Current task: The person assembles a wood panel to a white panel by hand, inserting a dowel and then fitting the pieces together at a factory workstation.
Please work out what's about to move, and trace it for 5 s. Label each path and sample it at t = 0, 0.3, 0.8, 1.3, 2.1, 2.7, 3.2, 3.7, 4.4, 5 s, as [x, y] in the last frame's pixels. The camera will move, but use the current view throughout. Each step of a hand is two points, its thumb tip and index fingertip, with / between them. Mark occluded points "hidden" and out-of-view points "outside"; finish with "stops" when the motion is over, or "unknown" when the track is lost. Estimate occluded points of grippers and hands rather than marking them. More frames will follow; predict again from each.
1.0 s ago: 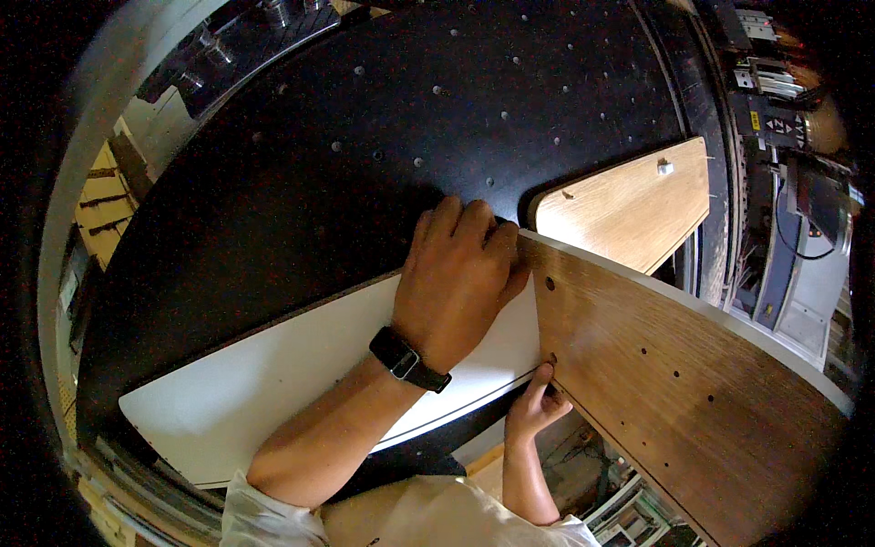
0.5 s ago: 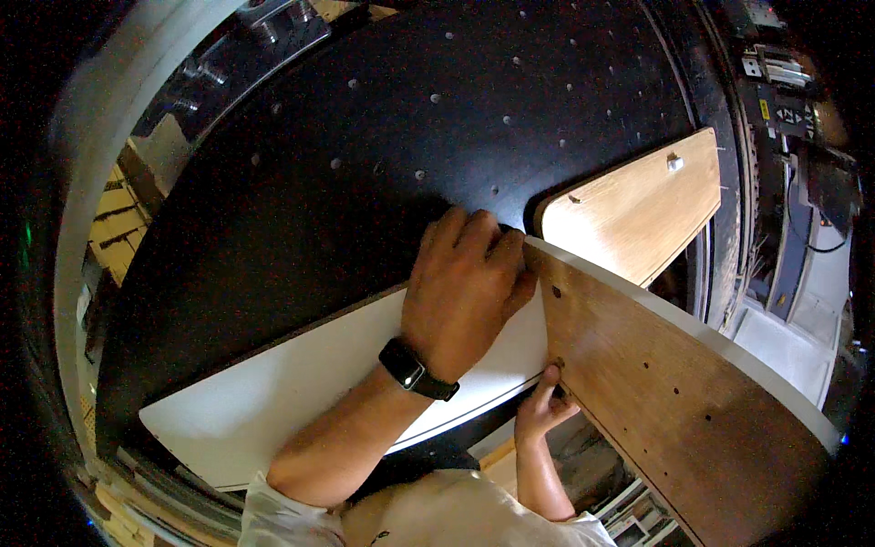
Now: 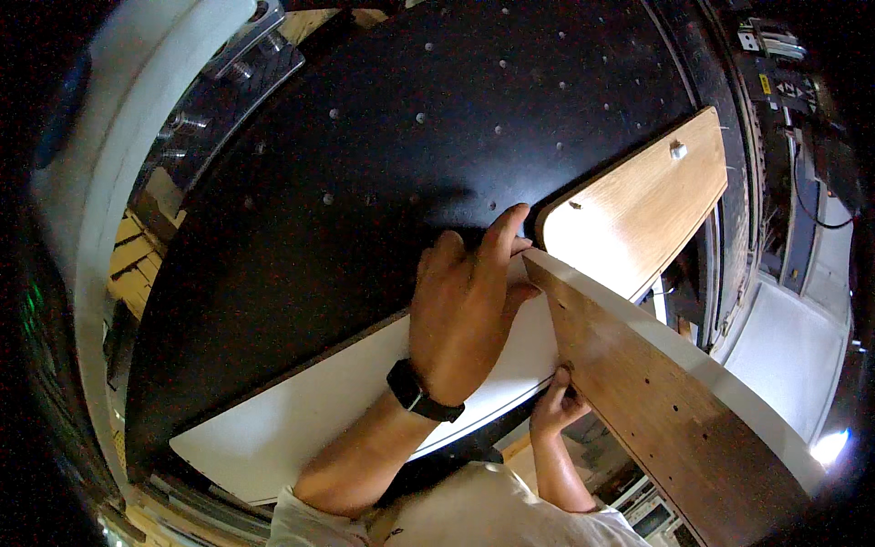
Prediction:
wood-grain panel with drilled holes: [667, 408] [670, 411] [688, 370] [696, 336] [686, 339] [683, 336] [679, 343] [674, 346] [659, 355] [698, 345]
left hand: [529, 286]/[523, 215] [526, 285]/[531, 230] [529, 273]/[532, 258] [533, 265]/[539, 258] [530, 276]/[538, 256] [550, 288]/[556, 263] [549, 301]/[546, 277] [541, 294]/[540, 271] [548, 293]/[545, 273] [562, 276]/[557, 253]
right hand: [559, 374]/[571, 366] [559, 372]/[567, 365] [569, 356]/[570, 348] [570, 358]/[582, 351] [583, 336]/[592, 338] [597, 325]/[596, 330] [592, 327]/[596, 331] [590, 331]/[591, 334] [582, 341]/[584, 344] [594, 339]/[601, 338]

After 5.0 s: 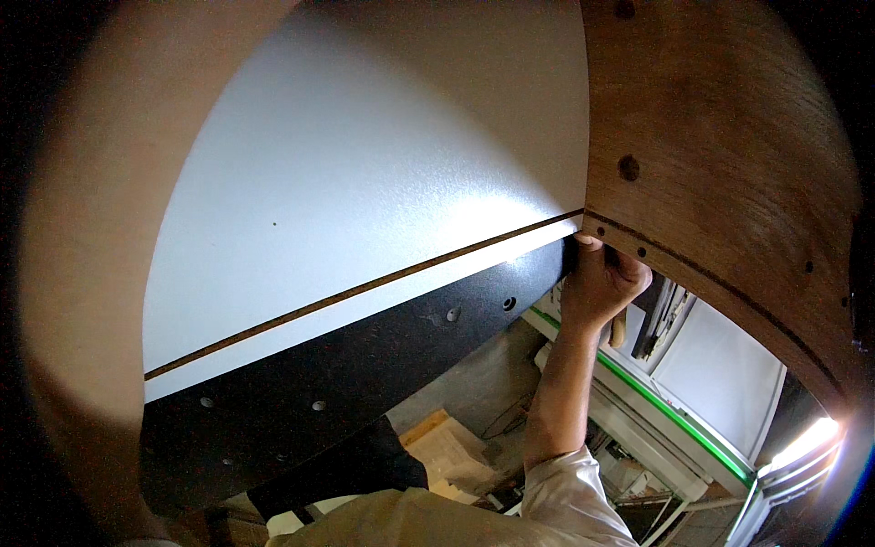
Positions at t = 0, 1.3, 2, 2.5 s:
wood-grain panel with drilled holes: [763, 157] [747, 174] [748, 177] [747, 139]
left hand: outside [565, 2]/outside outside outside
right hand: [579, 224]/[586, 227] [569, 237]/[575, 240] [567, 239]/[569, 240] [539, 217]/[550, 215]

